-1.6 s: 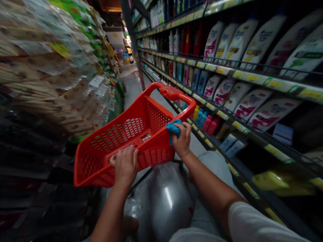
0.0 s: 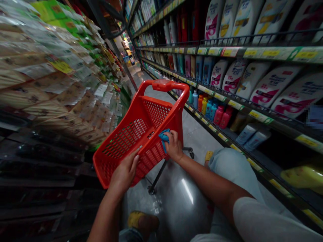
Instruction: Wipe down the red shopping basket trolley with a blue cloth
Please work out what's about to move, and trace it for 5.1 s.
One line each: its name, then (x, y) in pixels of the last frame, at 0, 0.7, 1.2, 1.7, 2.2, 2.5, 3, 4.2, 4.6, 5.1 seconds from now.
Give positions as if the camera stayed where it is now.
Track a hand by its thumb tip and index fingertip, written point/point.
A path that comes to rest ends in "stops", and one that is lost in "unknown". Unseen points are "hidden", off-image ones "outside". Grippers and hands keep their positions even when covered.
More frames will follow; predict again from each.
red shopping basket trolley: (144, 132) (145, 130) (145, 126) (147, 124) (148, 125) (149, 124) (149, 124) (148, 124) (145, 121) (134, 129)
blue cloth: (165, 138) (162, 144) (162, 149) (159, 151) (155, 153) (150, 174) (156, 168) (180, 152) (179, 147) hidden
left hand: (139, 157)/(139, 151) (138, 156)/(137, 163) (141, 153)/(142, 157) (144, 151)/(145, 156) (144, 151)/(146, 152) (146, 149)/(148, 151) (144, 167)/(143, 167) (159, 161)/(158, 157) (166, 156)/(163, 159) (164, 155)/(165, 149)
right hand: (168, 135)/(167, 128) (165, 141)/(167, 136) (170, 139)/(172, 137) unknown

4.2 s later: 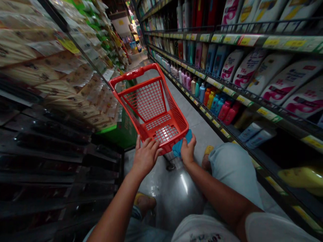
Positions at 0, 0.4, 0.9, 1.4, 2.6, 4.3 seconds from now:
red shopping basket trolley: (152, 113) (150, 110) (139, 116) (126, 125) (115, 144) (112, 151)
blue cloth: (181, 144) (181, 139) hidden hidden (173, 139) (133, 162)
left hand: (161, 149)/(160, 145) (168, 145)/(165, 148) (166, 144)/(167, 139) (158, 141)/(155, 136) (136, 148)/(136, 148) (81, 195)/(72, 193)

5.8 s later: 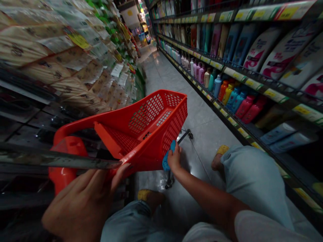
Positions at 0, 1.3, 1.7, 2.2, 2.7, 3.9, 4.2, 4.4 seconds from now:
red shopping basket trolley: (136, 134) (131, 141) (122, 144) (117, 146) (120, 147) (144, 151) (144, 147) (142, 142)
blue cloth: (169, 156) (173, 161) (179, 148) (175, 141) (174, 148) (180, 144) (185, 145) (201, 110)
left hand: (117, 174)/(110, 179) (135, 175)/(132, 172) (150, 182)/(151, 164) (136, 181)/(116, 161) (120, 192)/(98, 172) (163, 227)/(144, 193) (185, 219)/(162, 190) (174, 214)/(157, 177)
right hand: (170, 153)/(174, 142) (176, 156)/(176, 142) (181, 143)/(176, 127) (185, 147)/(173, 140) (175, 158)/(166, 151) (184, 151)/(174, 140) (192, 143)/(179, 133) (206, 123)/(193, 113)

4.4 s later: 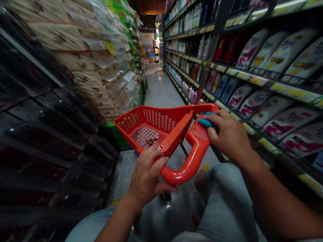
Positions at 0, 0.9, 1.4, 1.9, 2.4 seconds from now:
red shopping basket trolley: (161, 134) (152, 134) (146, 135) (147, 136) (152, 130)
blue cloth: (206, 121) (192, 144) (188, 131) (190, 120) (183, 123)
left hand: (179, 192)/(168, 163) (171, 156)/(162, 143) (159, 149)/(153, 142) (145, 153)/(143, 148) (139, 158)/(138, 156)
right hand: (209, 130)/(200, 122) (199, 146)/(193, 143) (190, 137)/(186, 131) (188, 129)/(184, 119) (182, 132)/(180, 121)

